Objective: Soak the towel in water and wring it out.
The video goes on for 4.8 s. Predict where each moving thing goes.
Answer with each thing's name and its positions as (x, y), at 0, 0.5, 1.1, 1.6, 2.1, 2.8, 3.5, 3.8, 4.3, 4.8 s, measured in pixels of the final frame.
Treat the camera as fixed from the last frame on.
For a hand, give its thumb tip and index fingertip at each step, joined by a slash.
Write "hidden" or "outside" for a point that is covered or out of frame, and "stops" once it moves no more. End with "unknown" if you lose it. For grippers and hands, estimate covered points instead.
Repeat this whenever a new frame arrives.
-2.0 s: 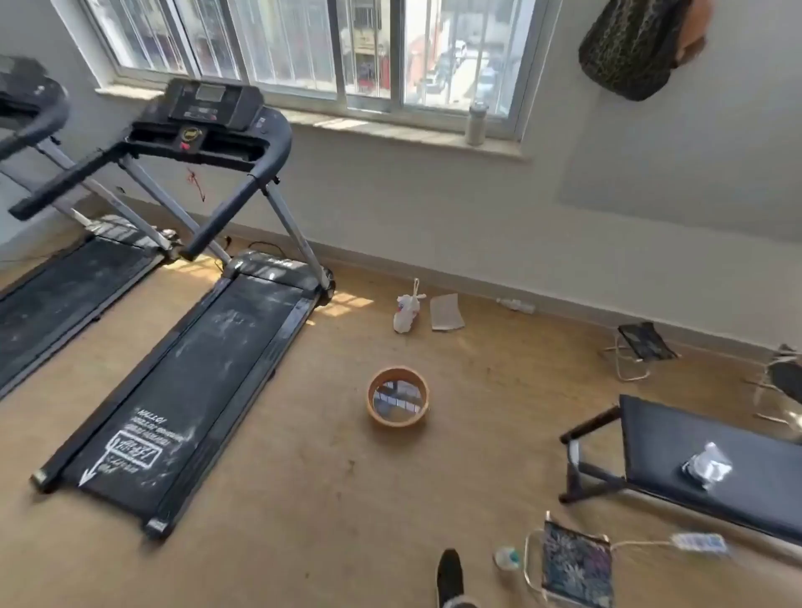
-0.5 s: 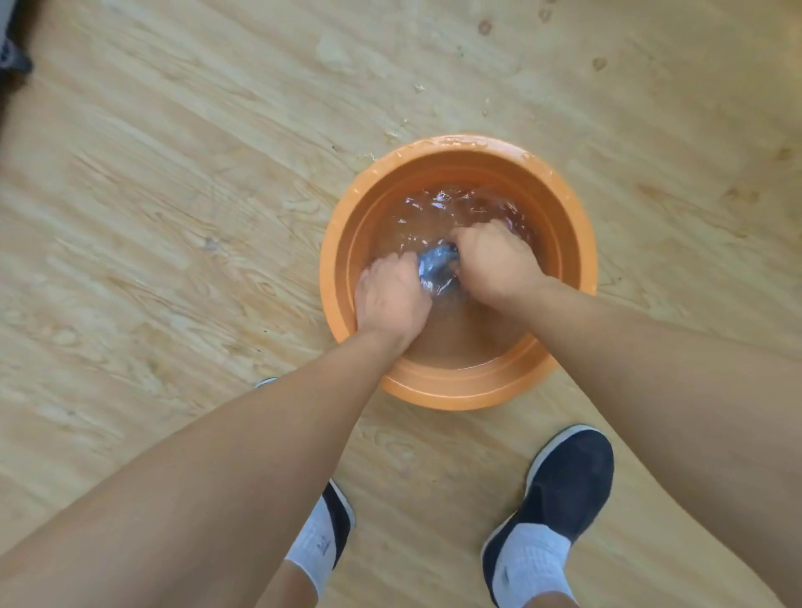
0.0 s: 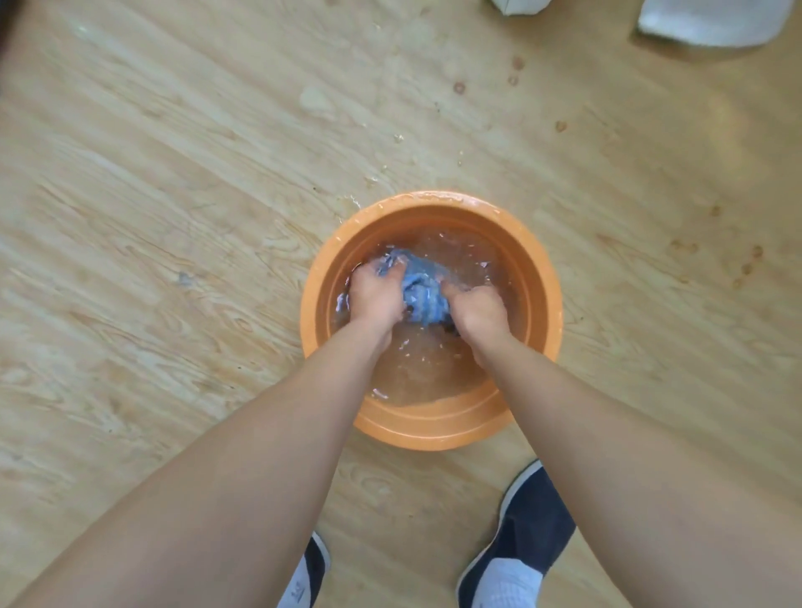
small blue-gray striped towel: (421, 290) (421, 280) (422, 288) (417, 312) (419, 281) (438, 299) (424, 327) (417, 341) (457, 356) (440, 366)
left hand: (399, 255)/(403, 265) (405, 261)/(425, 280) (416, 291)/(419, 292) (396, 271)/(402, 304) (406, 268)/(428, 289) (425, 287)/(431, 301) (377, 323)/(367, 336) (387, 316)/(399, 317) (444, 353)/(464, 353) (344, 363)/(353, 336)
right hand: (440, 275)/(444, 303) (421, 276)/(421, 285) (429, 298)/(423, 286) (447, 287)/(440, 304) (415, 271)/(415, 281) (427, 286)/(438, 310) (435, 295)/(427, 317) (448, 328)/(448, 317) (450, 289)/(423, 321) (433, 283)/(432, 324)

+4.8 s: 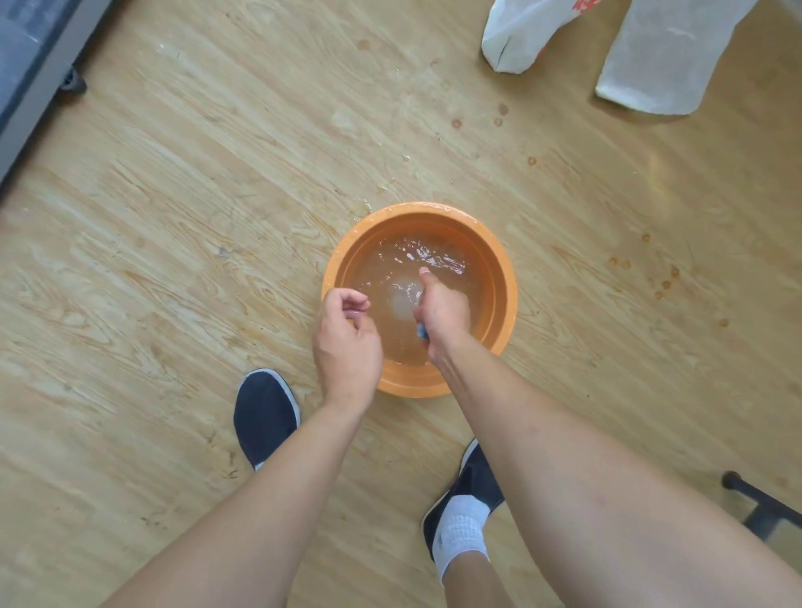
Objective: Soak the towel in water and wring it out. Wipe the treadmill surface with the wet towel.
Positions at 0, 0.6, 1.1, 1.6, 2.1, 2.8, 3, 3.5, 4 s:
small blue-gray striped towel: (424, 330) (418, 307) (413, 301) (408, 296) (403, 289) (490, 325) hidden hidden hidden
left hand: (355, 320)/(364, 300) (443, 289)/(437, 278) (412, 270)/(392, 300) (440, 293)/(415, 311) (413, 265)/(418, 307) (461, 339)/(490, 308) unknown
right hand: (424, 269)/(420, 299) (463, 254)/(397, 291) (476, 287)/(439, 313) (473, 288)/(447, 306) (474, 307)/(443, 325) (496, 355)/(511, 312) unknown

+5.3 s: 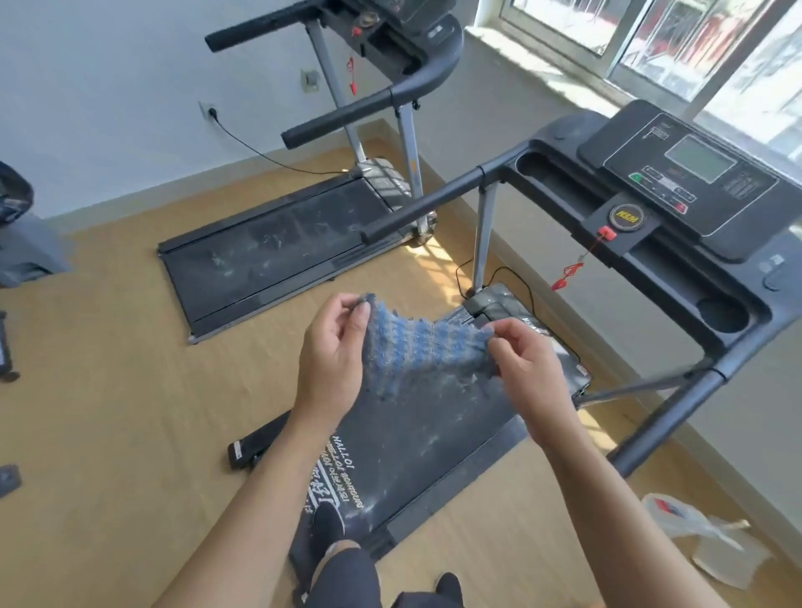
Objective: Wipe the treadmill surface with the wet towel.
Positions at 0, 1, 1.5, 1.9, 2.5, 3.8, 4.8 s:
small blue-gray striped towel: (420, 349) (551, 237) (539, 208) (525, 197) (567, 150) (562, 186) (532, 211)
left hand: (365, 300)/(375, 312) (495, 237)/(518, 287) (524, 188)/(516, 178) (517, 179)/(519, 170) (566, 113)/(554, 124) (540, 180)/(551, 208) (526, 204)/(533, 202)
right hand: (493, 343)/(477, 340) (577, 214)/(562, 226) (582, 199)/(571, 202) (558, 186)/(552, 220) (599, 146)/(601, 178) (605, 157)/(615, 146) (577, 198)/(581, 207)

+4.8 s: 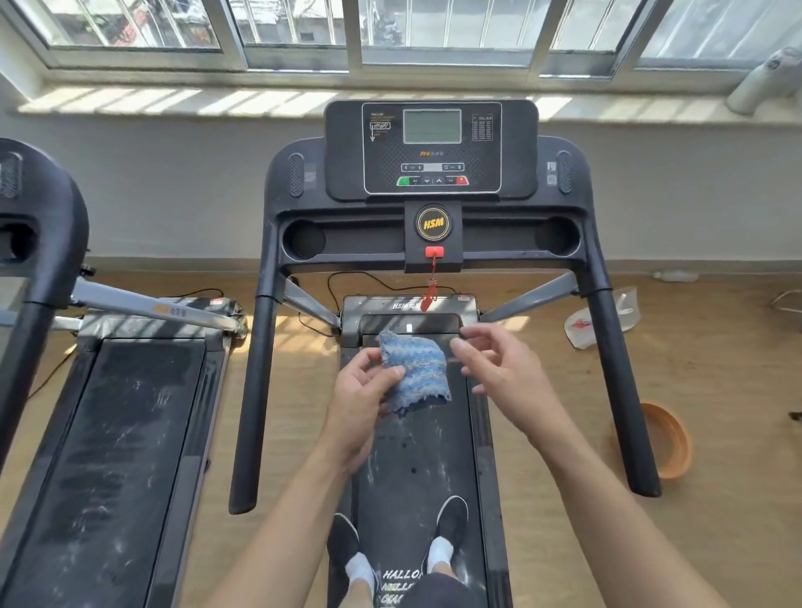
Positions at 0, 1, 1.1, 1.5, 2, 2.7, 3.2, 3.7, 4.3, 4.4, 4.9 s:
small blue-gray striped towel: (415, 371) (397, 391) (391, 370) (371, 370) (364, 343) (363, 351) (374, 338) (385, 375) (391, 392) (391, 365) (395, 398)
left hand: (403, 371)/(401, 356) (372, 402)/(369, 396) (361, 396)/(355, 387) stops
right hand: (456, 341)/(458, 332) (393, 390)/(397, 385) (390, 374)/(392, 368) (374, 380)/(374, 371) (369, 344)/(369, 342) (370, 352)/(368, 350) (379, 338)/(378, 336) (389, 377)/(390, 377) (396, 393)/(395, 394) (397, 366)/(393, 368) (404, 399)/(402, 399)

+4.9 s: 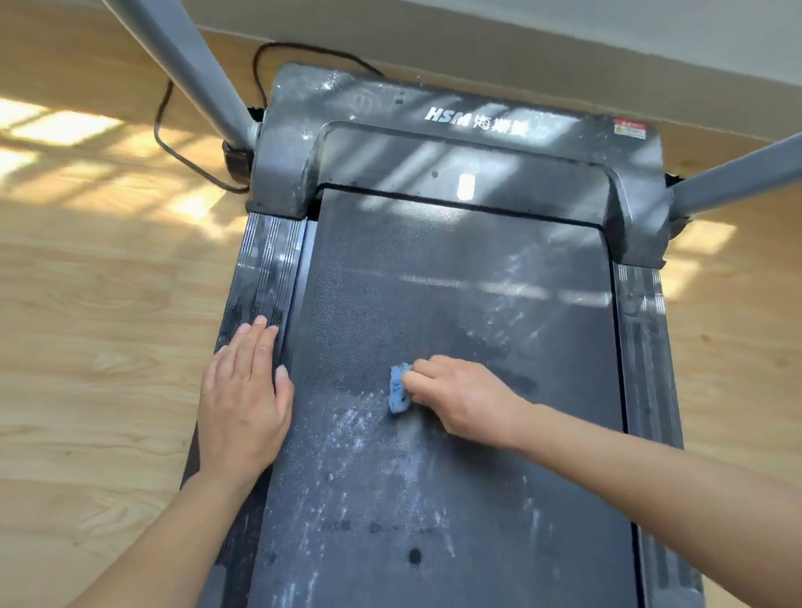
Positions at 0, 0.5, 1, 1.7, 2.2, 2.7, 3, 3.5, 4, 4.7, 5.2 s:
small blue-gray striped towel: (400, 387) (430, 337) (470, 210) (493, 226) (505, 232) (508, 367) (540, 229) (562, 263) (518, 419) (469, 341) (569, 330)
left hand: (278, 366)/(264, 327) (302, 364)/(270, 326) (300, 364)/(267, 325) (303, 364)/(269, 325) (302, 367)/(269, 328) (303, 365)/(270, 326) (303, 366)/(271, 327) (303, 364)/(269, 325) (334, 347)/(328, 299) stops
right hand: (429, 395)/(424, 396) (457, 350)/(436, 347) (488, 217)/(492, 219) (506, 239)/(508, 239) (517, 243)/(518, 245) (532, 375)/(525, 377) (559, 239)/(553, 237) (572, 272)/(573, 269) (544, 439)/(542, 440) (494, 354)/(478, 354) (596, 355)/(579, 343)

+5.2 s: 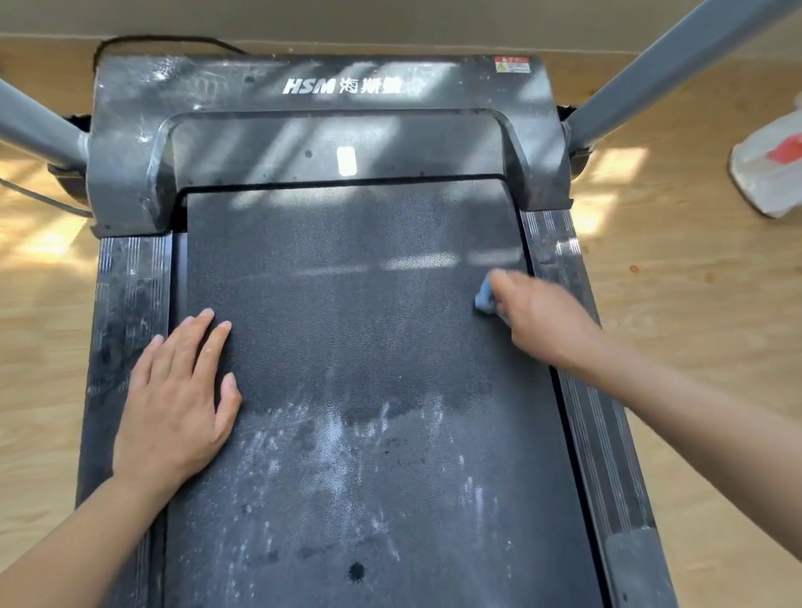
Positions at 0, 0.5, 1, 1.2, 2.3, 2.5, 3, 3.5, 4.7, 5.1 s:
small blue-gray striped towel: (486, 295) (460, 211) (345, 381) (380, 285) (479, 187) (440, 185) (213, 202) (437, 197) (252, 246) (361, 241)
left hand: (228, 373)/(217, 323) (232, 369)/(219, 321) (220, 380)/(209, 338) (183, 490)/(176, 440) (223, 358)/(198, 307) (180, 360)/(158, 316) (147, 402)/(133, 352) (156, 399)/(145, 352) (154, 398)/(142, 351) (146, 402)/(136, 357)
right hand: (518, 314)/(498, 305) (479, 223)/(473, 216) (351, 393)/(360, 384) (387, 288)/(401, 282) (502, 204)/(497, 190) (452, 193)/(455, 190) (250, 209)/(235, 200) (447, 214)/(451, 199) (276, 266)/(267, 249) (392, 267)/(374, 250)

